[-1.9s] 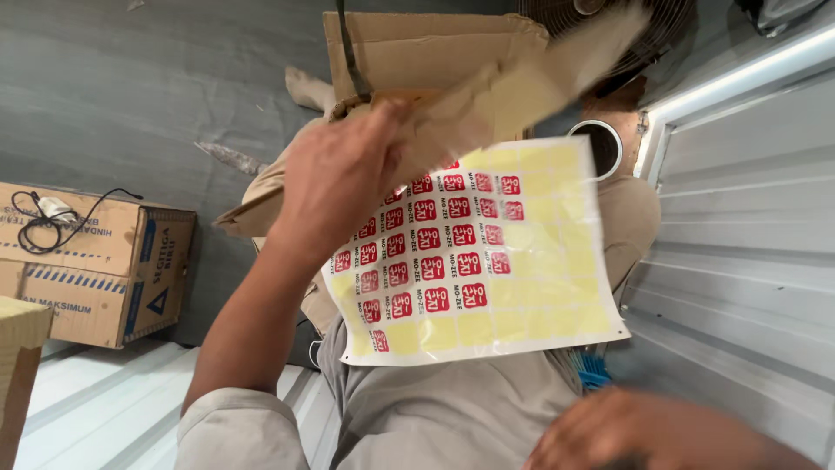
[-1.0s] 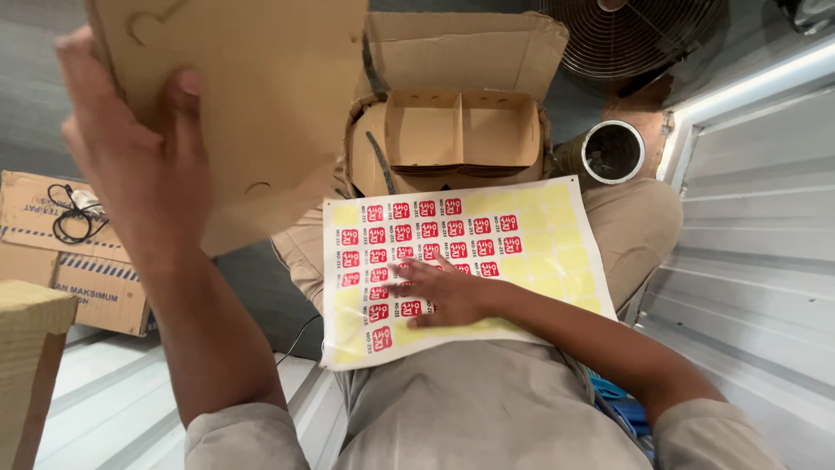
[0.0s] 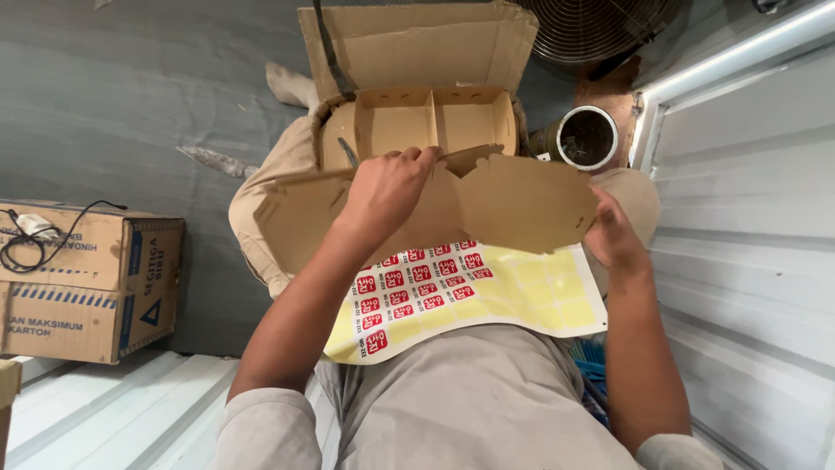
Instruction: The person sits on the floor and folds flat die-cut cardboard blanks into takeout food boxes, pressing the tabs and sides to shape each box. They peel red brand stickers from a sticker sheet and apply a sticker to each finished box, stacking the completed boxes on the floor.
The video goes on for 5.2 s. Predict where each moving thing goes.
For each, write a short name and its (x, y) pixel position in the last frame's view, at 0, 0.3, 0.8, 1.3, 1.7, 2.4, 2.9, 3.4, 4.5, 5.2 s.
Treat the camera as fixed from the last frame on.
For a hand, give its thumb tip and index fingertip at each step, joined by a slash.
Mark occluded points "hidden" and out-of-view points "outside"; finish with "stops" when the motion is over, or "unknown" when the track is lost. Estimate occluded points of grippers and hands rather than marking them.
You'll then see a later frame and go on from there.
stack of flat cardboard blanks: (428, 215) (405, 213) (344, 221) stops
die-cut cardboard takeout box: hidden (481, 221) (507, 198) (494, 162) (510, 173) (522, 174) (512, 145) (474, 96) (491, 109) (446, 125)
left hand: (417, 175)/(430, 156) (399, 183)/(405, 144) (404, 191)/(411, 183) (397, 166)/(401, 159) (395, 179)/(405, 179) (449, 251)/(451, 225) (459, 241)/(480, 230) (435, 182)/(452, 181) (445, 186)/(477, 180) (427, 158)/(445, 174)
right hand: (607, 192)/(548, 173) (576, 209)/(573, 195) (633, 186)/(626, 155) (598, 164)/(595, 143) (621, 143)/(641, 115) (535, 229)/(527, 192) (466, 248)/(473, 208) (601, 191)/(589, 160) (535, 168)/(522, 193) (494, 187)/(495, 211)

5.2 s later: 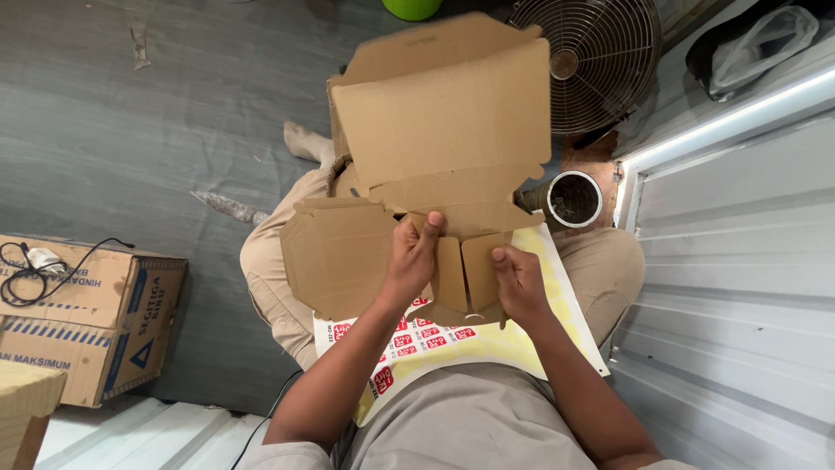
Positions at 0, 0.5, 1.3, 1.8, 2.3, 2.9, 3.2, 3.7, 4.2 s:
die-cut cardboard takeout box: (454, 183) (558, 160) (539, 180) (544, 200) (548, 200) (531, 174) (537, 185) (512, 193) (467, 243)
left hand: (437, 210)/(452, 226) (459, 237)/(464, 209) (477, 262)/(468, 249) (466, 240)/(451, 244) (469, 250)/(458, 243) (478, 238)/(466, 232) (475, 245)/(457, 235) (438, 278)/(446, 228) (474, 301)/(467, 259)
right hand: (497, 239)/(496, 262) (561, 200)/(527, 196) (503, 246)/(498, 235) (498, 250)/(488, 238) (497, 241)/(486, 228) (501, 220)/(486, 205) (499, 229)/(487, 209) (481, 247)/(461, 231) (482, 314)/(470, 285)

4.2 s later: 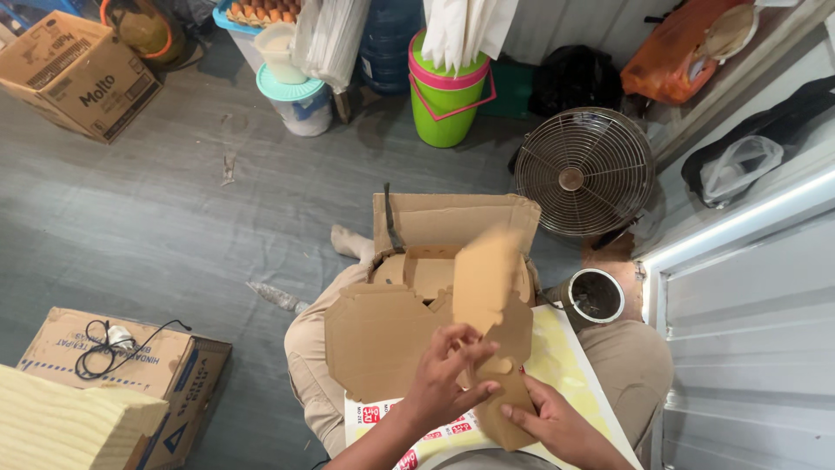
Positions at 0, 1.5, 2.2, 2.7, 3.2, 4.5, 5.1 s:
die-cut cardboard takeout box: (489, 333) (501, 370) (497, 373) (509, 380) (510, 386) (505, 384) (517, 377)
left hand: (496, 386)/(488, 346) (490, 427)/(494, 409) (490, 450)/(486, 434) (500, 457)/(520, 430) (502, 443)/(509, 430) (516, 452)/(508, 438) (506, 438)/(527, 428)
right hand: (507, 405)/(495, 376) (513, 412)/(498, 401) (519, 430)/(499, 417) (506, 438)/(489, 422) (505, 449)/(495, 437) (514, 456)/(506, 449) (527, 439)/(510, 424)

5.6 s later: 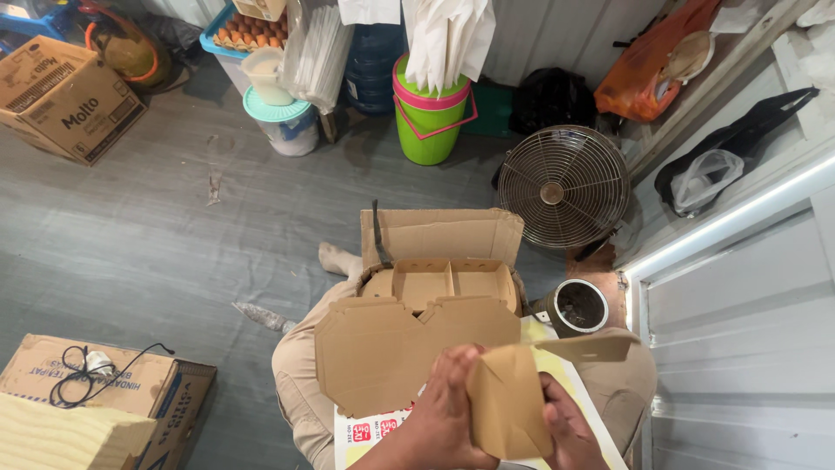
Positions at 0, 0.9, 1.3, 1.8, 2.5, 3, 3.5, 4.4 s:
die-cut cardboard takeout box: (511, 392) (497, 422) (502, 427) (503, 421) (510, 414) (512, 419) (522, 412) (520, 414)
left hand: (504, 444)/(472, 345) (481, 432)/(490, 396) (475, 436)/(494, 403) (487, 440)/(487, 412) (479, 443)/(469, 415) (487, 439)/(475, 415) (499, 458)/(485, 438) (485, 459)/(485, 445)
right hand: (545, 411)/(515, 378) (490, 431)/(475, 425) (487, 427)/(477, 426) (493, 435)/(488, 441) (493, 441)/(494, 443) (502, 425)/(489, 426) (486, 451)/(491, 452) (501, 462)/(496, 454)

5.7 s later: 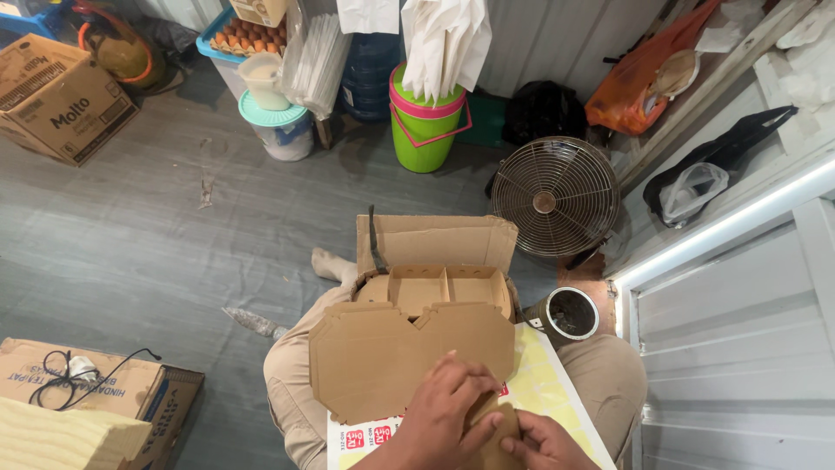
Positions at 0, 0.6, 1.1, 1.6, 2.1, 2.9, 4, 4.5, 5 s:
die-cut cardboard takeout box: (496, 431) (516, 366) (521, 359) (525, 360) (524, 365) (510, 366) (525, 385) (489, 376) (486, 348)
left hand: (497, 421)/(497, 394) (504, 432)/(509, 401) (497, 395)/(482, 386) (492, 388)/(480, 383) (495, 393)/(482, 386) (497, 417)/(475, 320) (498, 426)/(506, 390) (461, 376)/(457, 396) (451, 357)/(442, 366)
right hand: (498, 441)/(481, 424) (546, 376)/(535, 358) (523, 396)/(520, 364) (521, 392)/(525, 360) (521, 395)/(517, 367) (517, 405)/(510, 368) (503, 390)/(501, 376) (517, 394)/(527, 363) (531, 370)/(507, 352)

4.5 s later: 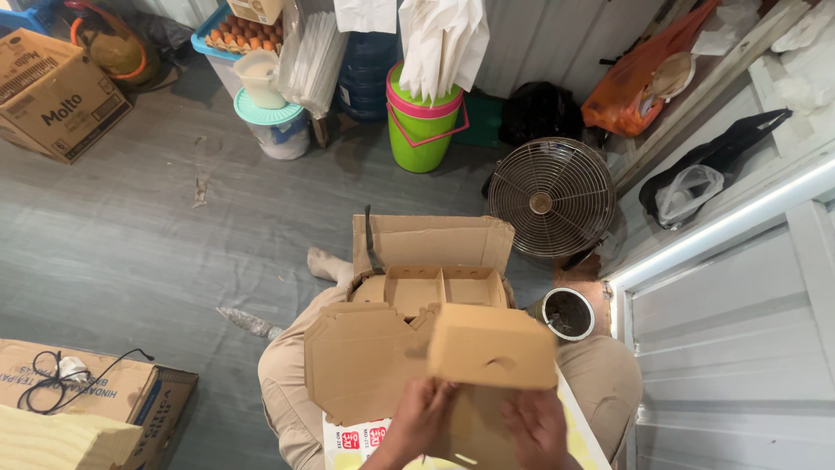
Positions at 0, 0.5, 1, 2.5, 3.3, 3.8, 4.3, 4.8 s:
die-cut cardboard takeout box: (485, 379) (483, 350) (483, 353) (528, 340) (534, 352) (535, 350) (538, 347) (541, 341)
left hand: (457, 378)/(453, 398) (448, 359)/(438, 368) (454, 364)/(447, 374) (463, 410)/(478, 382) (466, 387)/(453, 391) (471, 386)/(461, 387) (483, 379)/(468, 383) (483, 379)/(470, 380)
right hand: (513, 397)/(524, 366) (527, 373)/(503, 354) (518, 361)/(486, 358) (513, 371)/(504, 352) (494, 390)/(490, 364) (500, 384)/(494, 360) stops

